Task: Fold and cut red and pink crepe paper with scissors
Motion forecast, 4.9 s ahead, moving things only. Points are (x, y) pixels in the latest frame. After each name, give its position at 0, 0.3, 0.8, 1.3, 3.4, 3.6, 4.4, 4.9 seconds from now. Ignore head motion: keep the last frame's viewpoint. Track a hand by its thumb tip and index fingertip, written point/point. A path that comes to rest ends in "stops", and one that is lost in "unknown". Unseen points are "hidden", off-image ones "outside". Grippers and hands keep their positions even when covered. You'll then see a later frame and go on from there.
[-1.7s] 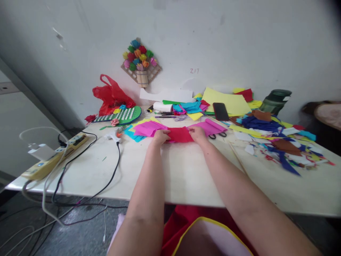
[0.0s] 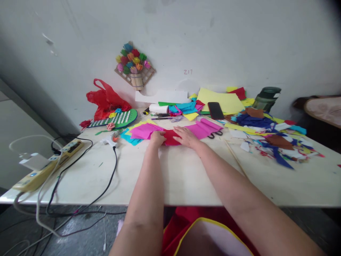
left hand: (165, 140)/(165, 133) (166, 140)/(165, 132) (167, 135)/(160, 133) (171, 135)/(165, 137) unknown
right hand: (174, 137)/(172, 130) (169, 142)/(170, 133) (169, 143)/(170, 134) (169, 143)/(171, 134) (170, 140)/(170, 134) (171, 141)/(171, 133) (173, 142)/(172, 132) unknown

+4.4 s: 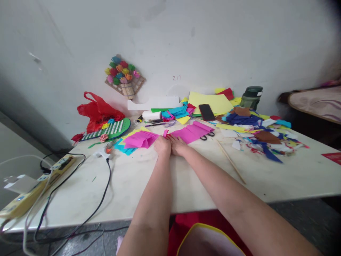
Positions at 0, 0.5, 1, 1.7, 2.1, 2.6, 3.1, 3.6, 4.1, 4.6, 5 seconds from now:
red crepe paper piece: (169, 138) (168, 139) (171, 142) stops

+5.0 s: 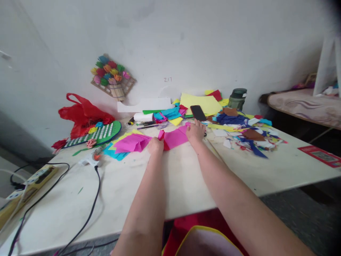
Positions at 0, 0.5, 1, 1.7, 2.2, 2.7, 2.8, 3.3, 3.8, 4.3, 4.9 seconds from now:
red crepe paper piece: (165, 145) (166, 145) (165, 145) (165, 144) (165, 144) (164, 141) (163, 141) (164, 141) (161, 136) stops
black-handled scissors: (205, 134) (205, 134) (205, 134) (205, 134) (198, 138) (191, 141) (189, 142) (192, 144) (193, 145) (196, 143) (187, 145)
left hand: (164, 139)/(159, 142) (162, 138)/(160, 141) (162, 138)/(159, 140) (162, 137)/(159, 139) (161, 136)/(159, 139) (161, 135)/(159, 138) (161, 135)/(159, 138) (161, 135)/(159, 137) (161, 133)/(159, 136) stops
right hand: (189, 127)/(189, 124) (192, 128)/(199, 123) (193, 132)/(196, 131) (191, 136)/(192, 132) (186, 136)/(188, 130) (188, 138)/(190, 134) (187, 141)/(190, 136) (194, 146)/(193, 143) (188, 150)/(192, 150) (191, 147)/(196, 148) (180, 142)/(184, 151)

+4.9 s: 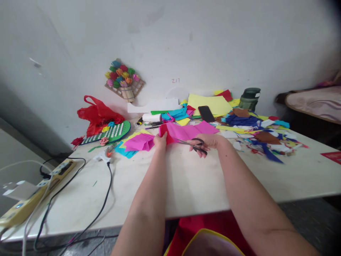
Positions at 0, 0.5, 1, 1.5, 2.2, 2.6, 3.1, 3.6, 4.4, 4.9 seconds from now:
black-handled scissors: (194, 145) (182, 144) (180, 142) stops
right hand: (187, 142)/(191, 151) (181, 139)/(180, 150) (177, 139)/(177, 147) stops

